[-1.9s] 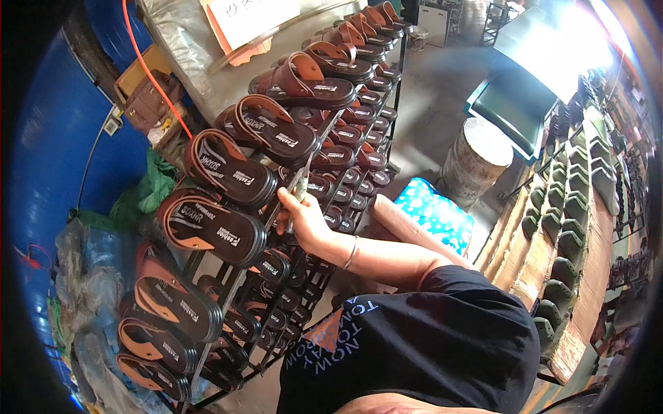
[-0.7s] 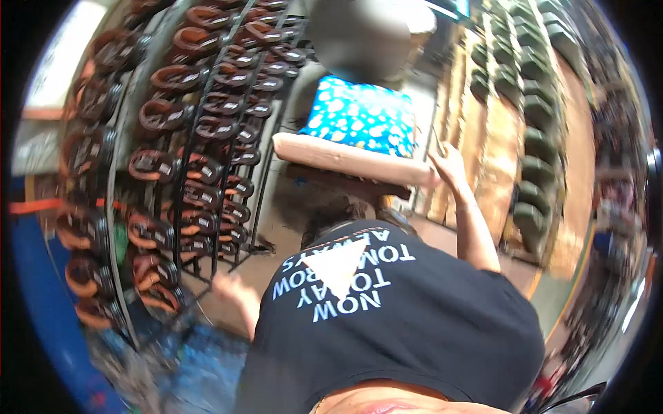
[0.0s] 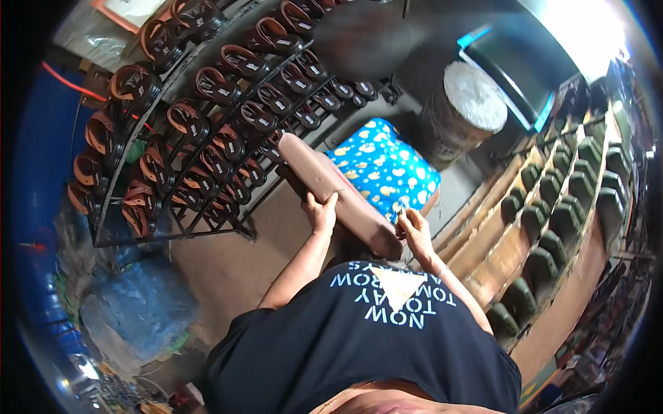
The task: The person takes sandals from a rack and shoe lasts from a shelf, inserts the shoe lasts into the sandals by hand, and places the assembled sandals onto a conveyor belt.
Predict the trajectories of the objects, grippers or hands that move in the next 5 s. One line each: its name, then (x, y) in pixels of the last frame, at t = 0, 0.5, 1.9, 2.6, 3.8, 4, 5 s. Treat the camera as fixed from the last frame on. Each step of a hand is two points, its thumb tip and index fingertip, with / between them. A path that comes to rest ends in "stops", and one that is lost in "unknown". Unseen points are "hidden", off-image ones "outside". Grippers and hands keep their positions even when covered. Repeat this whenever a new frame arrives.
small metal snips: (401, 214) (484, 123) hidden hidden hidden hidden hidden
dark-framed glasses: hidden hidden hidden hidden (296, 304) (262, 276) (203, 372)
left hand: (334, 192)/(309, 188) (321, 187)/(304, 185) (365, 167)/(351, 166) (341, 196)/(325, 202) (326, 240)/(318, 235) (309, 209)/(309, 203) (198, 373)/(198, 373)
right hand: (400, 216)/(396, 217) (481, 133)/(482, 132) unknown

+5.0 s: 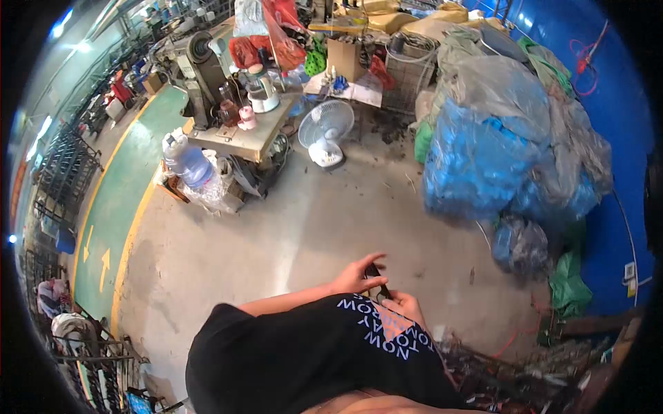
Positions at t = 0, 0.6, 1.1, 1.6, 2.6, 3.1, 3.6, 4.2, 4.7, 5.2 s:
dark-framed glasses: (377, 283) (321, 50) (283, 26) hidden hidden hidden hidden hidden hidden hidden
left hand: (383, 280)/(384, 261) (249, 212)/(246, 215) (275, 176)/(271, 183) (298, 156)/(293, 166) (323, 405)/(324, 408) outside outside outside outside outside
right hand: (383, 300)/(379, 293) (321, 54)/(322, 52) (290, 28)/(287, 24) (290, 21)/(288, 15) (156, 394)/(155, 398) unknown

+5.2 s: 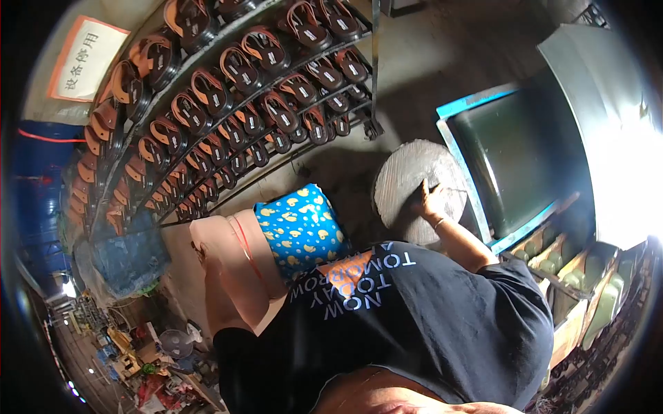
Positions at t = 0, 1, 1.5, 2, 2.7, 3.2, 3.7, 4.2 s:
brown leather sandal: hidden outside (435, 74) (392, 219) (415, 199) (421, 208) (428, 209) (425, 203)
brown leather sandal: hidden outside (419, 25) (407, 202) (411, 178) (399, 192) stops
green shoe last: hidden hidden hidden (414, 340) (426, 343) (393, 300) (412, 231) (411, 227)
left hand: (211, 248)/(201, 239) outside (413, 56)/(410, 47) (382, 214)/(383, 212) (408, 202)/(412, 191) (440, 165)/(450, 161) (439, 175)/(448, 182) (411, 230)/(424, 218)
right hand: (413, 208)/(426, 179) (420, 203)/(425, 181) (418, 198)/(431, 185) (414, 241)/(427, 237) (433, 330)/(424, 355) (376, 329)/(394, 320) (395, 236)/(423, 239) (415, 242)/(433, 233)

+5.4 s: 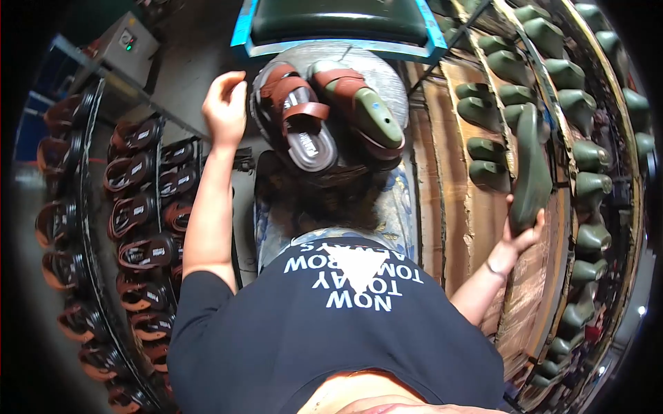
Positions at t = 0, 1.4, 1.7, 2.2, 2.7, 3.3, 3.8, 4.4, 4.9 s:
brown leather sandal: (352, 103) (352, 103) (352, 85) outside stops
brown leather sandal: (296, 114) (288, 106) (304, 88) outside outside stops
brown leather sandal: hidden hidden hidden hidden hidden (243, 40) (354, 116) (373, 108) (356, 95)
brown leather sandal: hidden hidden hidden hidden hidden (174, 12) (312, 110) (323, 120) (323, 120)
green shoe last: (375, 116) (375, 116) (371, 106) outside outside stops
green shoe last: (529, 171) (300, 130) (319, 104) outside outside stops
green shoe last: (487, 174) (487, 174) (487, 174) hidden hidden hidden (488, 171) (486, 190) (417, 162)
left hand: (245, 85)/(241, 75) (319, 180)/(304, 159) (321, 153)/(296, 94) (171, 58)/(152, 25) unknown
right hand: (540, 209)/(533, 185) (330, 147)/(328, 142) (342, 153)/(360, 129) (304, 12)/(324, 0) (348, 26)/(349, 23) (471, 130)/(472, 123) (490, 172)/(496, 176) (492, 206)/(493, 197) (447, 200)/(454, 155)

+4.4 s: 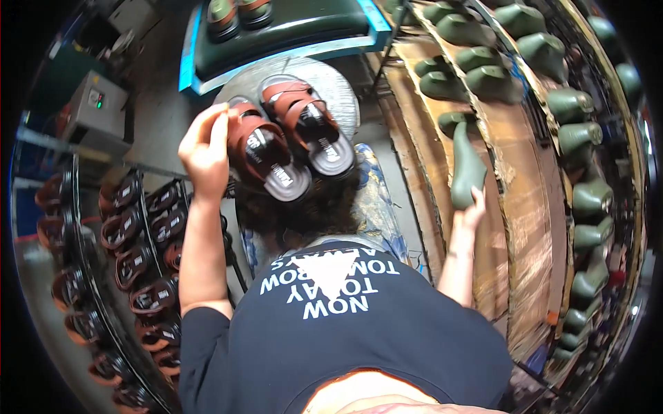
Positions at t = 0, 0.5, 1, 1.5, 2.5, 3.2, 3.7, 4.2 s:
brown leather sandal: (308, 122) (308, 105) (308, 103) (301, 102) (308, 109) stops
brown leather sandal: (264, 150) (264, 150) (264, 150) (264, 150) (270, 145) (267, 142) (253, 152) (224, 157)
green shoe last: (467, 168) (366, 166) (330, 115) stops
green shoe last: (452, 122) (452, 122) (452, 122) (452, 122) (457, 118) (397, 201) (249, 178) (237, 167)
left hand: (228, 119)/(231, 107) (260, 89)/(265, 79) (261, 88)/(267, 78) (350, 151)/(325, 121) (305, 187)/(303, 173) (220, 97)/(216, 89) (227, 102)/(234, 94) (279, 210)/(252, 185)
right hand: (475, 185)/(476, 174) (400, 203)/(404, 149) (323, 143)/(342, 91) (358, 91)/(327, 86) (439, 116)/(465, 133) (470, 219)/(444, 175) (261, 192)/(254, 161) (262, 181)/(253, 154)

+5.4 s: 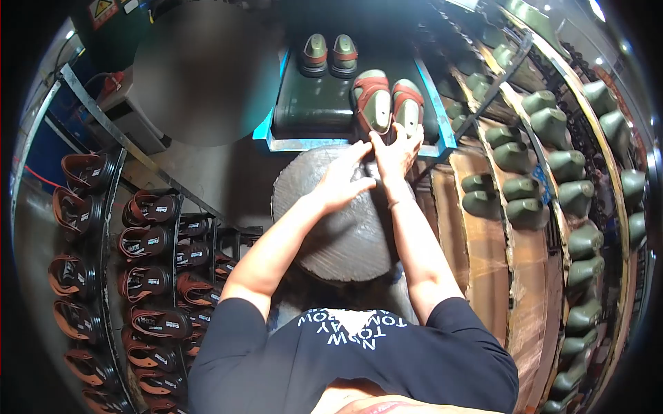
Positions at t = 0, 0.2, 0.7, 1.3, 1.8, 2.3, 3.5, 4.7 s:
brown leather sandal: (407, 109) (400, 78) stops
brown leather sandal: (372, 103) (374, 77) (371, 68) stops
brown leather sandal: hidden hidden hidden hidden (158, 221) (344, 229) (353, 202) (383, 214)
brown leather sandal: hidden hidden hidden hidden (77, 198) (304, 212) (324, 254) (334, 234)
green shoe last: (410, 116) (402, 77) (404, 70) stops
green shoe last: (379, 111) (378, 75) (375, 60) stops
green shoe last: (482, 204) (482, 204) (482, 204) (482, 204) (482, 204) (482, 204) (410, 260) (389, 224)
left hand: (369, 185)/(365, 146) (316, 213)/(316, 180) unknown
right hand: (372, 136)/(398, 125) (370, 94)/(385, 91) (401, 125)/(400, 120) (433, 141)/(429, 140) (448, 209)/(445, 202) (469, 240)/(481, 240) (421, 287)/(435, 244) (460, 190)/(465, 190)

